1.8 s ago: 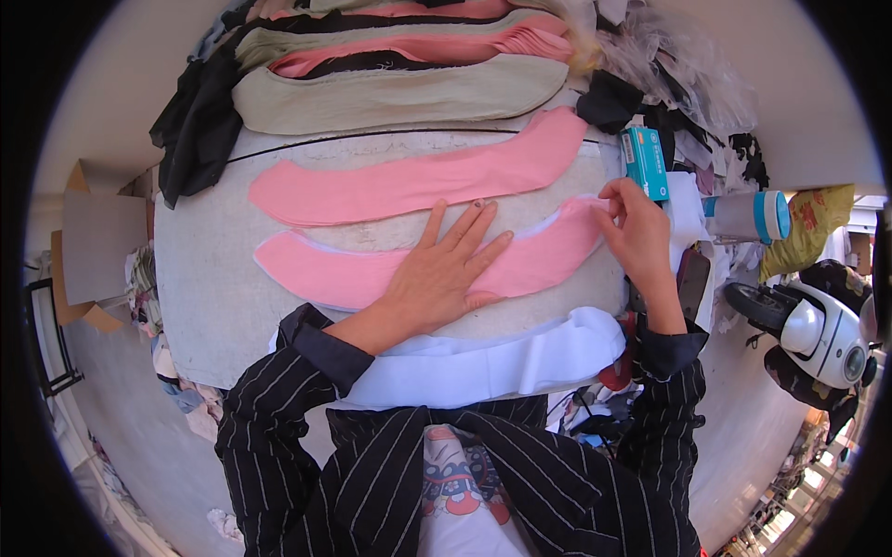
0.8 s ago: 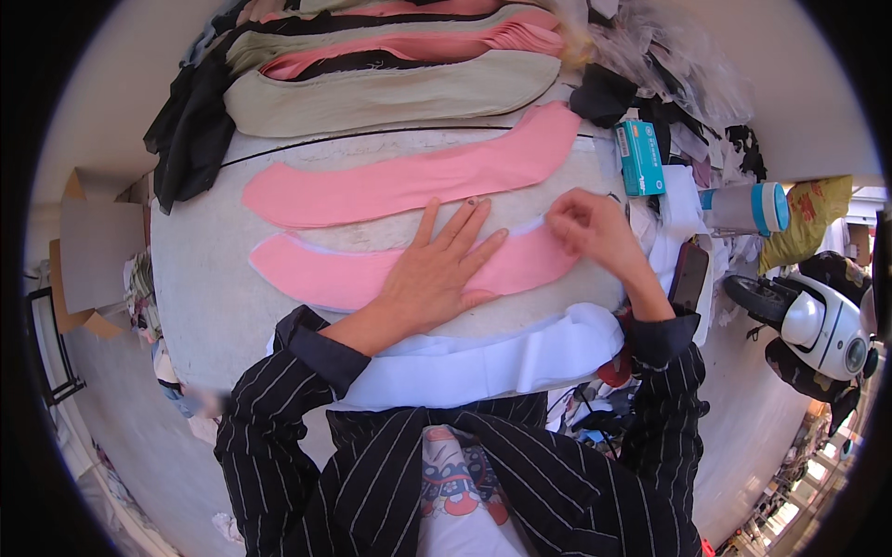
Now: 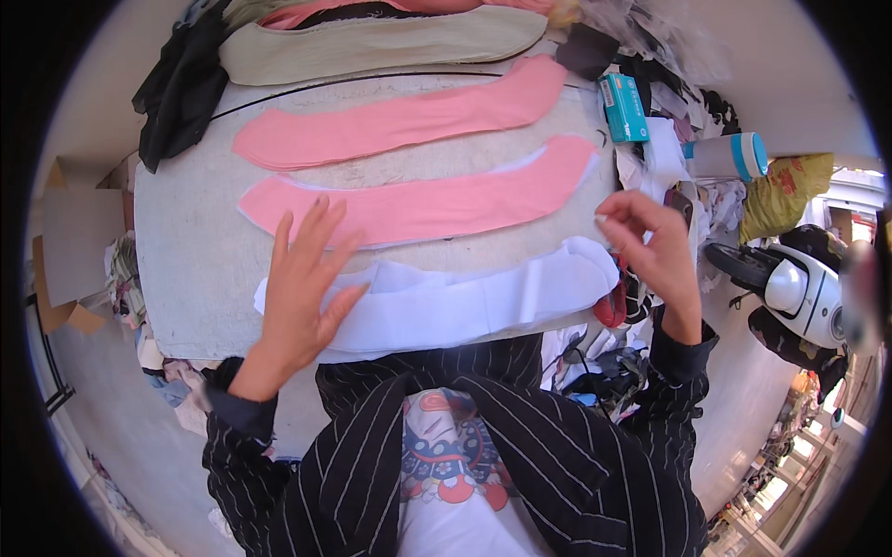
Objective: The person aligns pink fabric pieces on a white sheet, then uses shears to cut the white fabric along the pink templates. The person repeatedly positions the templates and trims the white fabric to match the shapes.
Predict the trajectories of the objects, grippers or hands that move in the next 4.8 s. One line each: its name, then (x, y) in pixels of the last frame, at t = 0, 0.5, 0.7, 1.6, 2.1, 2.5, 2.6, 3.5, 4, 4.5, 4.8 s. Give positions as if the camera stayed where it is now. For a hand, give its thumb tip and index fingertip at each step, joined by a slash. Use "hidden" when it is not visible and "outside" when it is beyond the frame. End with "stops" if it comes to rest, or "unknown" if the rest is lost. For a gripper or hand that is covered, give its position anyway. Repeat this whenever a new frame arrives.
sheer white interfacing strip: (446, 309) (440, 308) (430, 311) (382, 277) (376, 286) (395, 296) (406, 296) (395, 215) (406, 219) (461, 210) (457, 212)
left hand: (364, 292)/(366, 235) (392, 351)/(400, 301) (401, 353)/(405, 307) (305, 299)/(269, 272) (340, 325)/(375, 307) (295, 291)/(286, 278) (287, 279)/(286, 270) (260, 197)/(252, 206) (303, 189)/(299, 148) (442, 218)/(443, 165) (441, 216)/(444, 161)
right hand: (604, 226)/(606, 213) (604, 263)/(617, 254) (621, 243)/(624, 230) (380, 269)/(379, 262) (382, 312)/(372, 309) (454, 323)/(422, 246) (507, 308)/(477, 233) (494, 214)/(481, 163) (491, 202)/(480, 155) (484, 200)/(478, 154) (533, 191)/(529, 141)

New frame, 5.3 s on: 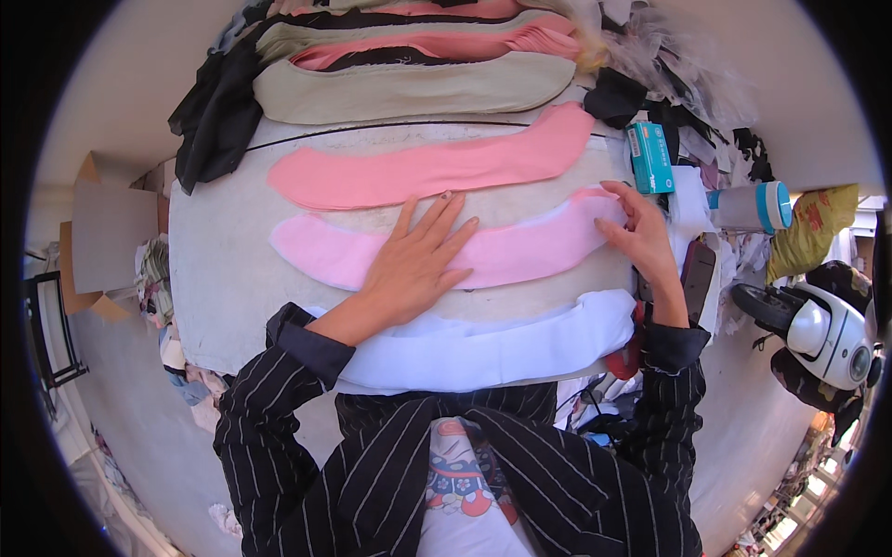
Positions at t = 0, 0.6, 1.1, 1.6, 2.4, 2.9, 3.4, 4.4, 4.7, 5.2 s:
sheer white interfacing strip: (488, 258) (486, 258) (492, 257) (404, 250) (426, 253) (426, 253) (426, 253) hidden hidden hidden
pink curved fabric piece: (439, 168) (439, 168) (439, 168) (439, 168) (472, 157) (466, 161) (435, 169) (432, 258) (443, 266) (473, 261)
left hand: (464, 272)/(473, 219) (466, 277)/(474, 223) (477, 288)/(487, 230) (483, 294)/(496, 234) (355, 272)/(357, 257) (287, 176)/(306, 174) (280, 182)/(289, 184) (310, 230)/(298, 204) (346, 234)/(327, 189) (441, 269)/(443, 211)
right hand: (597, 227)/(602, 186) (605, 215)/(616, 175) (609, 212)/(622, 173) (592, 199)/(603, 200) (319, 172)/(322, 159) (304, 176)/(298, 167) (564, 192)/(543, 136) (527, 257)/(510, 217) (528, 283)/(514, 238) (535, 255)/(522, 211)

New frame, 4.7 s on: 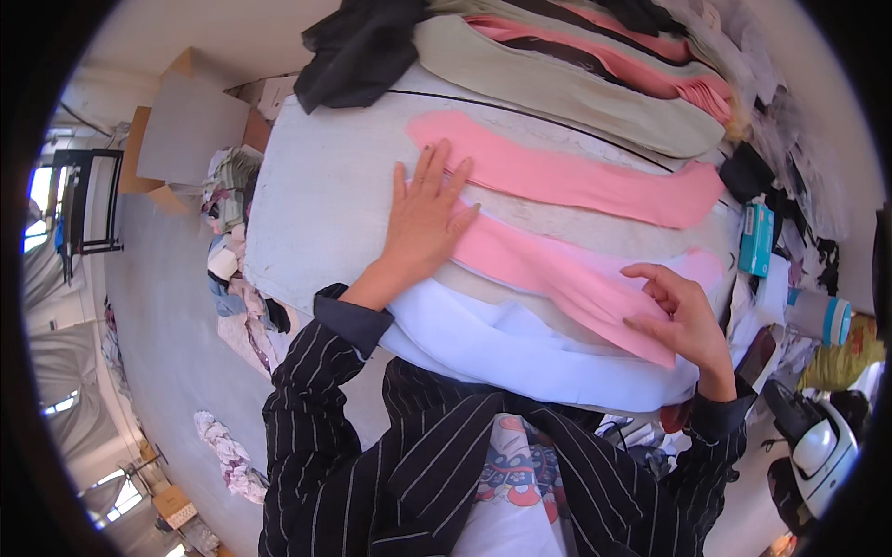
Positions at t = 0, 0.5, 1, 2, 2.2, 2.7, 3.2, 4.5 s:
pink curved fabric piece: (551, 272) (576, 276) (564, 274) (628, 286) (633, 287) (637, 284) (555, 253) (555, 253)
white curved interfacing layers: (516, 362) (516, 362) (516, 362) (516, 362) (516, 362) (516, 362) (516, 362) (505, 345)
left hand: (472, 209)/(468, 158) (556, 276)/(578, 223) (562, 282)/(582, 229) (601, 332)/(643, 289) (600, 333)/(641, 294) (605, 334)/(643, 301) (474, 293)/(483, 278) (406, 295)/(398, 288)
right hand: (632, 318)/(632, 272) (641, 293)/(644, 249) (681, 278)/(693, 240) (703, 275)/(719, 244) (720, 271)/(734, 252) (700, 252)/(702, 256) (608, 264)/(611, 260) (451, 310)/(455, 271)

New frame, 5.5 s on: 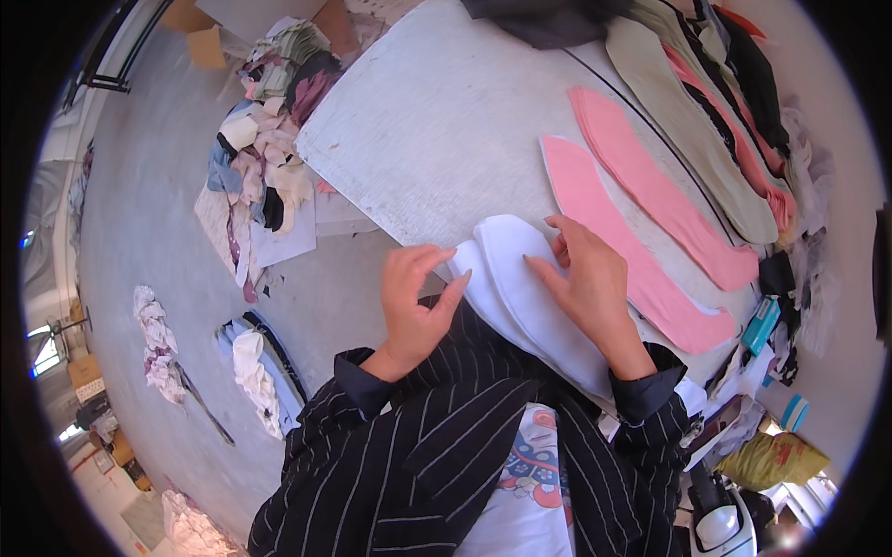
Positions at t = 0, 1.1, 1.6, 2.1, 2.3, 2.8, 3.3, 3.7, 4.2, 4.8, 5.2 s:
white curved interfacing layers: (560, 331) (594, 355) (594, 355) (577, 338) (583, 340) (574, 323) (575, 331) stops
large shears with wrapped handles: (679, 432) (679, 432) (678, 419) (692, 448) (698, 449) (637, 339) (633, 302) (631, 304) (629, 311) (621, 307) (635, 270)
left hand: (461, 274)/(451, 254) (442, 255)/(440, 240) (459, 247)/(450, 222) (487, 240)/(471, 217) (483, 235)/(477, 220) (496, 239)/(492, 221) (521, 264)/(519, 238) (531, 264)/(536, 245) (539, 267)/(543, 250) (539, 277)/(543, 261) (505, 229)/(516, 227)
right hand: (535, 264)/(551, 229) (712, 416)/(717, 412) (661, 429)/(699, 413) (672, 461)/(698, 453) (674, 452)/(699, 441) (625, 388)/(641, 325) (630, 353)/(633, 286) (634, 357)/(628, 289) (633, 357)/(627, 290) (621, 352)/(620, 294) (612, 322)/(624, 258)

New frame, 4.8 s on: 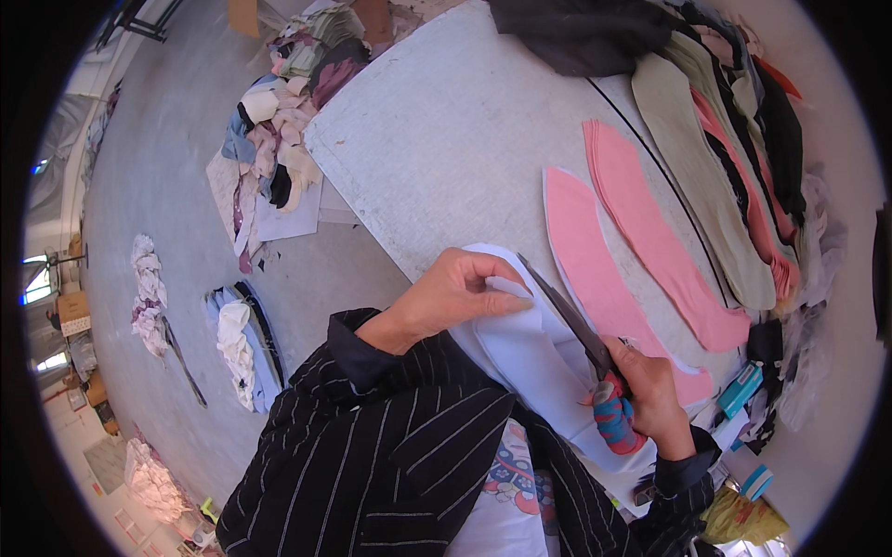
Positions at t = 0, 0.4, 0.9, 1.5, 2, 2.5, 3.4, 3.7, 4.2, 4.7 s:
white curved interfacing layers: (551, 365) (547, 370) (539, 363) (536, 359) (524, 331) (534, 347) (541, 353) (530, 348) stops
large shears with wrapped handles: (596, 352) (616, 319) (590, 322) (582, 328) (506, 391) (517, 410) (531, 415) (524, 405) (513, 393) (509, 397)
left hand: (516, 310)/(525, 294) (491, 256)/(504, 254) (466, 280)/(475, 278) (469, 290)/(450, 297) (474, 278)/(464, 260) (496, 305)/(492, 271) (489, 341)/(489, 327) (450, 316)/(447, 311) (487, 287)/(469, 274) (509, 297)/(502, 274)
right hand: (588, 395)/(598, 339) (584, 366)/(608, 305) (566, 366)/(586, 307) (566, 375)/(586, 317) (525, 418)/(517, 364) (534, 433)/(533, 386) (540, 441)/(552, 397) (544, 432)/(537, 388) (545, 417)/(529, 380) (541, 421)/(527, 385)

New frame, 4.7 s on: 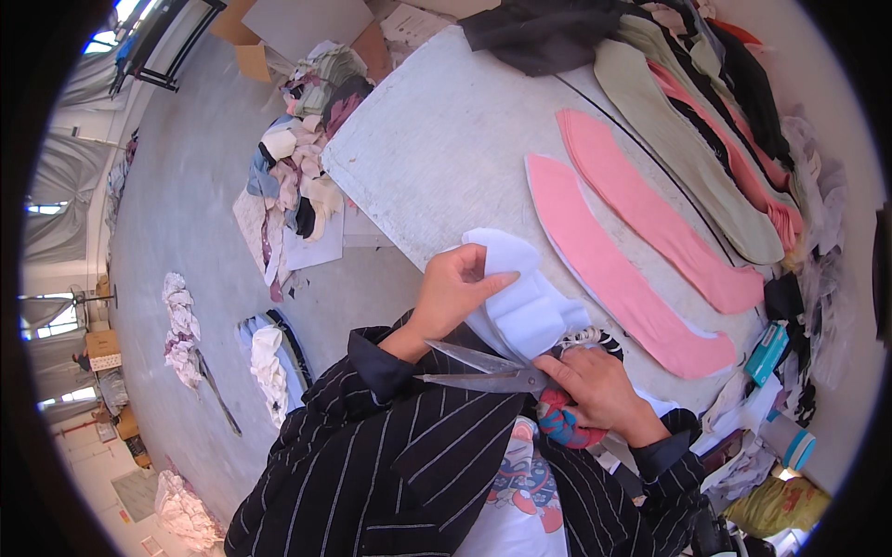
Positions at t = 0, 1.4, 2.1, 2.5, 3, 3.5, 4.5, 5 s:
white curved interfacing layers: (537, 320) (529, 333) (520, 337) (542, 339) (517, 329) (530, 337) stops
large shears with wrapped handles: (524, 379) (545, 258) (531, 283) (596, 269) (524, 248) (542, 242) (577, 329) (576, 327)
left hand: (510, 276)/(503, 258) (502, 327)/(495, 316) (510, 335)/(509, 275) (499, 298)/(490, 244) (492, 278)/(473, 222) (506, 285)/(515, 266) (489, 256)/(504, 246) (490, 257)/(505, 249)
right hand: (558, 401)/(538, 360) (545, 308)/(545, 250) (521, 327)/(519, 266) (562, 308)/(571, 248) (509, 289)/(518, 229) (520, 287)/(534, 221) (567, 384)/(579, 314) (567, 379)/(576, 313)

